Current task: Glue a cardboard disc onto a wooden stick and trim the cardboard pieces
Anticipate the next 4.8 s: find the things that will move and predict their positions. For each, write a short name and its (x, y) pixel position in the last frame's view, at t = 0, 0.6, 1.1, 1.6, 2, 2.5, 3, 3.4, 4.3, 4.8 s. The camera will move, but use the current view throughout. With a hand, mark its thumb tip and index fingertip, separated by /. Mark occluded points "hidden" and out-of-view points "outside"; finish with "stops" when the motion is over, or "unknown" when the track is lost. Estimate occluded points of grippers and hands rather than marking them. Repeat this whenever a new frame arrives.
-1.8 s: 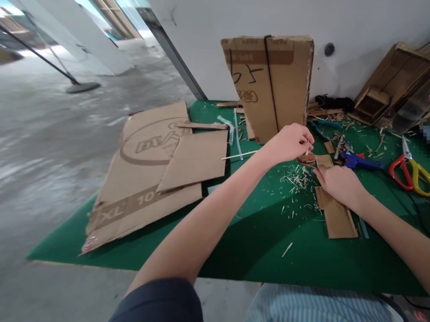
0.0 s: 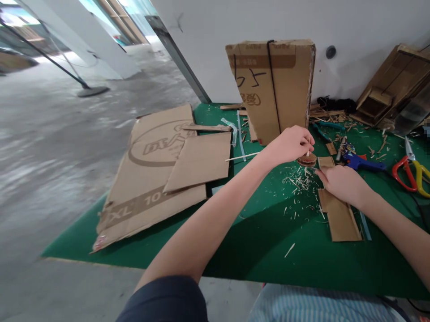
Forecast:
cardboard disc on a wooden stick: (308, 160) (307, 160) (307, 159) (308, 159) (307, 144) (320, 130) (326, 138) stops
left hand: (307, 149)/(312, 150) (306, 150)/(313, 150) (306, 151)/(312, 149) (307, 151)/(314, 150) (307, 133)/(312, 133) (310, 116)/(311, 114) (318, 126)/(318, 126) (316, 121)/(316, 122) (318, 119)/(314, 125) (317, 122)/(313, 129)
right hand: (317, 172)/(326, 178) (316, 177)/(326, 184) (317, 176)/(326, 185) (316, 173)/(323, 180) (315, 175)/(324, 183) (323, 161)/(325, 147) (336, 150)/(333, 151) (336, 150)/(333, 152) (338, 150)/(334, 152) (342, 147)/(339, 149)

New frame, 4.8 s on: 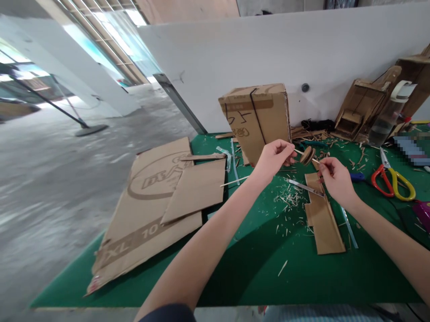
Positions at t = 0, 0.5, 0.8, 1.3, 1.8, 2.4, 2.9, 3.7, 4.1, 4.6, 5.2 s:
cardboard disc on a wooden stick: (308, 156) (309, 159) (307, 160) (307, 162) (308, 159) (308, 159) (296, 150) (289, 168) (284, 180) stops
metal craft knife: (305, 187) (305, 187) (305, 187) (305, 187) (305, 187) (305, 187) (305, 187) (314, 190) (340, 165) (340, 162) (319, 191)
notched cardboard strip: (324, 216) (324, 216) (324, 216) (324, 216) (324, 216) (324, 216) (324, 216) (324, 216) (324, 216) (325, 215) (301, 153)
left hand: (295, 146)/(293, 152) (300, 154)/(298, 157) (302, 161)/(302, 160) (303, 164)/(303, 163) (299, 158)/(300, 156) (297, 149)/(299, 148) (283, 139)/(282, 143) (272, 165)/(272, 162) (309, 200)/(317, 197) (318, 191)/(329, 193) (295, 163)/(285, 165)
right hand: (320, 164)/(319, 166) (323, 160)/(322, 172) (319, 164)/(319, 171) (317, 167)/(320, 166) (319, 164)/(320, 169) (314, 168)/(318, 185) (314, 171)/(320, 184) (330, 193)/(319, 193) (347, 173)/(340, 167) (345, 173)/(341, 160) (319, 193)/(313, 180)

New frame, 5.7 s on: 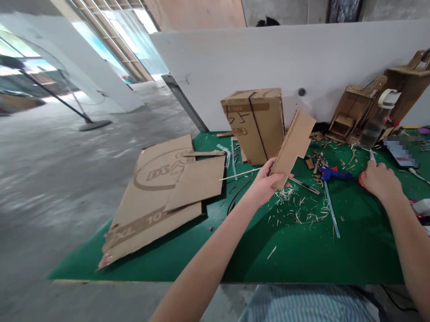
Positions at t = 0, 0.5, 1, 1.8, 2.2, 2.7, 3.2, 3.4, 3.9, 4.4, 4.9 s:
notched cardboard strip: (292, 149) (291, 145) (291, 142) (276, 114) (309, 114) (319, 122) (328, 128) (329, 131) (330, 131) (310, 136) (300, 141)
red and yellow scissors: (373, 174) (372, 174) (380, 166) (344, 171) (319, 173) (317, 173) (318, 176) (320, 176) (319, 177) (307, 181) (303, 182)
left hand: (287, 175)/(284, 160) (283, 170)/(280, 162) (282, 170)/(277, 163) (267, 141)/(259, 142) (284, 133)/(279, 133) (293, 141)/(289, 143) (299, 146)/(291, 147) (301, 148)/(294, 148) (302, 148)/(295, 149) (287, 154)/(281, 157) (282, 156)/(280, 160)
right hand: (365, 170)/(370, 167) (369, 181)/(378, 174) (377, 163)/(379, 163) unknown

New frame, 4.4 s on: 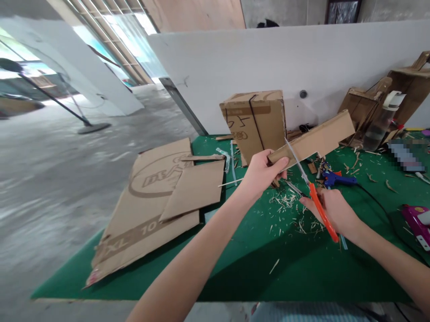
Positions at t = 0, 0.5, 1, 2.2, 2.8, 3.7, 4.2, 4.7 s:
notched cardboard strip: (314, 141) (304, 147) (317, 157) stops
red and yellow scissors: (311, 188) (306, 190) hidden (328, 182) (326, 183) (335, 201) (341, 203) (341, 203)
small cardboard square: hidden hidden (277, 158) (295, 147) (299, 154) (280, 154) (293, 174) (301, 177)
left hand: (290, 160)/(283, 164) (285, 162)/(282, 166) (283, 158)/(281, 159) (302, 152)/(298, 158) (307, 161)/(301, 166) (283, 149)/(281, 155) (289, 192)/(299, 170) (276, 187)/(279, 173)

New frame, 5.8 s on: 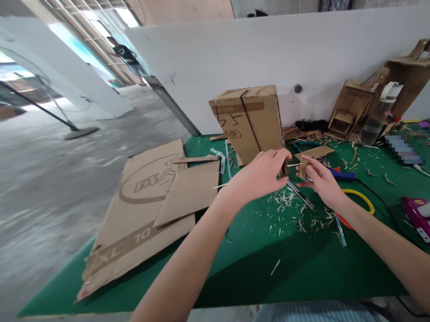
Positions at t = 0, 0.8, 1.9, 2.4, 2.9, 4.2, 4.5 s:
cardboard disc on a wooden stick: (284, 167) (284, 166) (249, 173) (249, 173) (249, 173) (249, 173) hidden
notched cardboard strip: (315, 153) (315, 153) (315, 153) (315, 153) (315, 153) (301, 146) (273, 132)
red and yellow scissors: (347, 202) (347, 202) (347, 202) (347, 202) (347, 202) (347, 202) (334, 199)
small cardboard square: (304, 170) (304, 171) (296, 181) (278, 186) (277, 184) hidden (302, 168)
left hand: (286, 177)/(290, 163) (285, 175)/(291, 160) (288, 195)/(290, 166) (278, 195)/(282, 178) (279, 193)/(280, 175) (300, 154)/(298, 151) (281, 144)/(276, 141)
right hand: (306, 167)/(300, 155) (306, 168)/(299, 157) (298, 174)/(295, 173) (290, 169)/(287, 168) (292, 173)/(287, 173) (320, 168)/(304, 160) (346, 205)/(336, 193)

